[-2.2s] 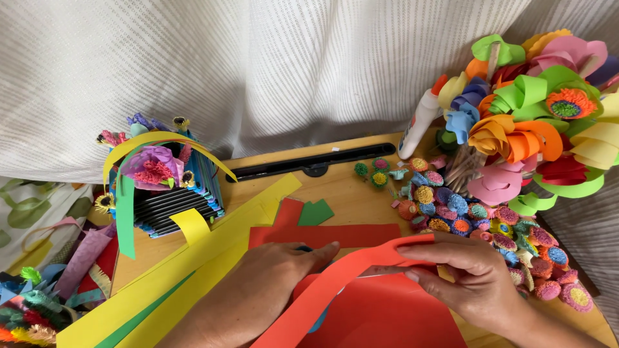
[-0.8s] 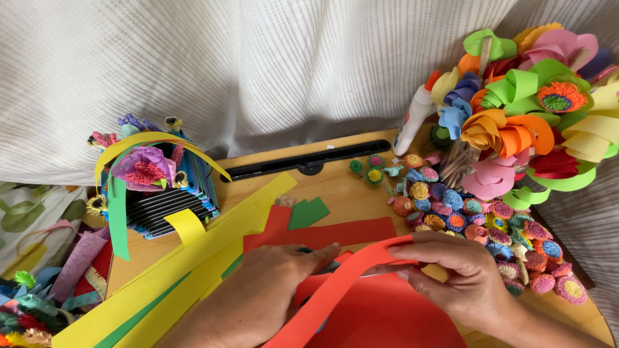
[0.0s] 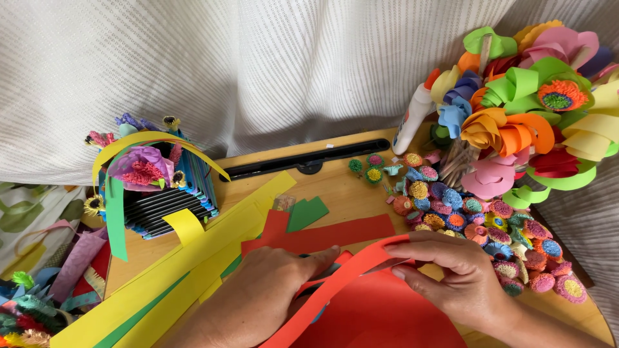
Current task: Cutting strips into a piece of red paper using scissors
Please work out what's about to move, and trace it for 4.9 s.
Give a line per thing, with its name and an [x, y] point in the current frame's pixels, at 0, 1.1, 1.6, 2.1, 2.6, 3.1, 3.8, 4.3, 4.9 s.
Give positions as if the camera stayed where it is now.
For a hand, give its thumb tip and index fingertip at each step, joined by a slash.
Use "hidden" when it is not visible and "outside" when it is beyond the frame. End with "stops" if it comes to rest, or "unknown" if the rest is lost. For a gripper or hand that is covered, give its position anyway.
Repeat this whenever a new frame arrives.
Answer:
blue-handled scissors: [329, 298] [343, 282] [253, 221] [326, 239] [273, 180] [229, 179] [339, 248] [345, 256] [289, 242]
red paper sheet: [377, 312] [371, 314] [338, 309] [338, 311] [373, 240] [365, 195] [501, 126] [485, 120] [362, 93]
red paper strip: [331, 284] [315, 284] [309, 196] [226, 180] stops
left hand: [319, 291]/[344, 248] [324, 294]/[348, 253] [235, 245]/[217, 239] [324, 269]/[321, 247] [291, 211]/[271, 185] [265, 201]/[252, 183] [356, 288]/[340, 255] [364, 293]/[347, 253] [312, 270]/[291, 234]
right hand: [395, 270]/[387, 250] [389, 272]/[381, 248] [386, 256]/[383, 204] [383, 257]/[378, 217] [450, 257]/[419, 220] [409, 224]/[407, 203] [543, 176]/outside [536, 176]/outside [401, 132]/[413, 97]

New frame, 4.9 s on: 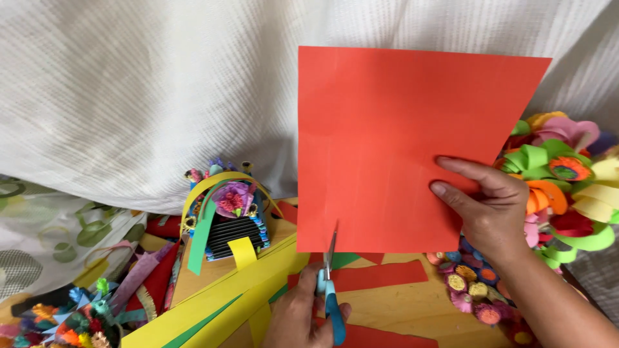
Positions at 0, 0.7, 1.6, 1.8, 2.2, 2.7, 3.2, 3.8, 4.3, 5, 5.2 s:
red paper sheet: [401, 155] [410, 155] [413, 153] [413, 153] [414, 152] [415, 150] [417, 149] [404, 166] stops
left hand: [347, 305]/[330, 270] [345, 310]/[332, 277] [348, 312]/[334, 277] [349, 312]/[333, 277] [349, 310]/[334, 279] [349, 309]/[334, 281] [347, 309]/[335, 285] [348, 310]/[334, 273] [348, 307]/[334, 271] [345, 307]/[335, 279] [346, 308]/[335, 283]
right hand: [434, 188]/[445, 161] [440, 192]/[455, 166] [442, 195]/[458, 167] [443, 195]/[458, 167] [444, 193]/[460, 166] [445, 193]/[461, 167] [447, 193]/[462, 166] [436, 197]/[448, 172] stops

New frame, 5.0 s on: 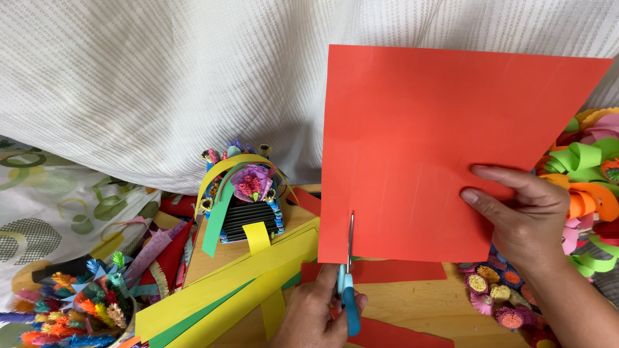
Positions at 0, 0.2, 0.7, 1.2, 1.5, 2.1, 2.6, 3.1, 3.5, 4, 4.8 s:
red paper sheet: [431, 159] [431, 158] [420, 169] [419, 170] [418, 170] [421, 170] [414, 183] [413, 194] [412, 188] [412, 188] [401, 197]
left hand: [361, 300]/[351, 271] [362, 301]/[351, 275] [360, 296]/[345, 272] [359, 293]/[346, 268] [357, 293]/[349, 270] [358, 291]/[347, 288] [356, 292]/[345, 273] [354, 289]/[337, 289] [354, 288]/[334, 297] [355, 289]/[339, 300] [354, 287]/[338, 269]
right hand: [464, 195]/[480, 168] [465, 195]/[482, 168] [456, 204]/[467, 177] [454, 205]/[465, 179] [454, 205]/[466, 178] [454, 205]/[467, 177] [449, 214]/[458, 187] [450, 221]/[460, 193] [449, 219]/[460, 187] [448, 218]/[459, 185] [446, 232]/[448, 196]

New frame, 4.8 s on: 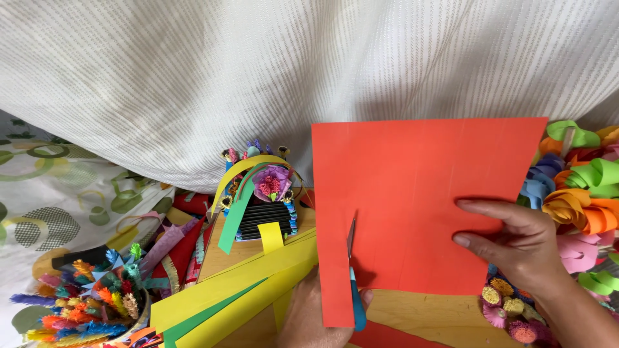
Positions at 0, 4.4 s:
red paper sheet: [416, 206] [408, 241]
right hand: [461, 243]/[464, 207] [453, 242]/[456, 216]

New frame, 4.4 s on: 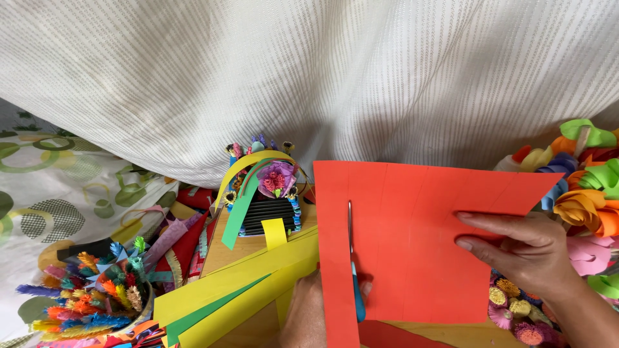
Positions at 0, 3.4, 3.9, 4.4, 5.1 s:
red paper sheet: [416, 242] [406, 262] [408, 261] [444, 212] [512, 154]
red paper strip: [338, 280] [322, 279] [324, 279] hidden hidden
right hand: [462, 244]/[466, 217] [447, 258]/[441, 231] [447, 258]/[440, 229] [474, 223]/[475, 191] [533, 194]/[574, 161]

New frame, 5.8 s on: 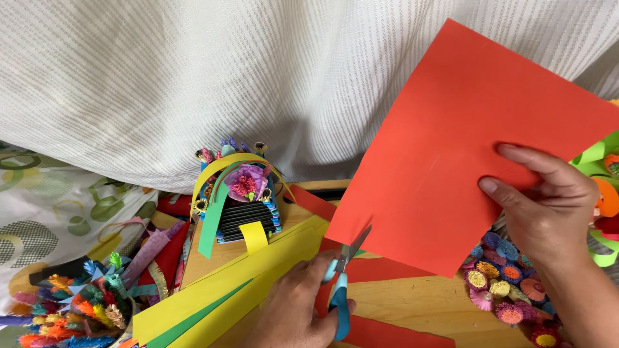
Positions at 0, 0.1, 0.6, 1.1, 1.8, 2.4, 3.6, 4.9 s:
red paper sheet: [459, 159] [459, 160] [458, 161] [460, 158] [453, 166] [443, 174] [431, 178] [416, 195]
left hand: [352, 305]/[344, 255] [352, 306]/[343, 255] [352, 306]/[345, 257] [350, 301]/[348, 268] [353, 303]/[344, 281] [356, 303]/[342, 288] [353, 299]/[333, 294] [351, 301]/[338, 289]
right hand: [484, 185]/[508, 150] [484, 186]/[507, 150] [482, 185]/[506, 151] [485, 184]/[508, 149] [481, 189]/[502, 154] [473, 193]/[489, 159] [458, 203]/[471, 170] [448, 216]/[453, 185]

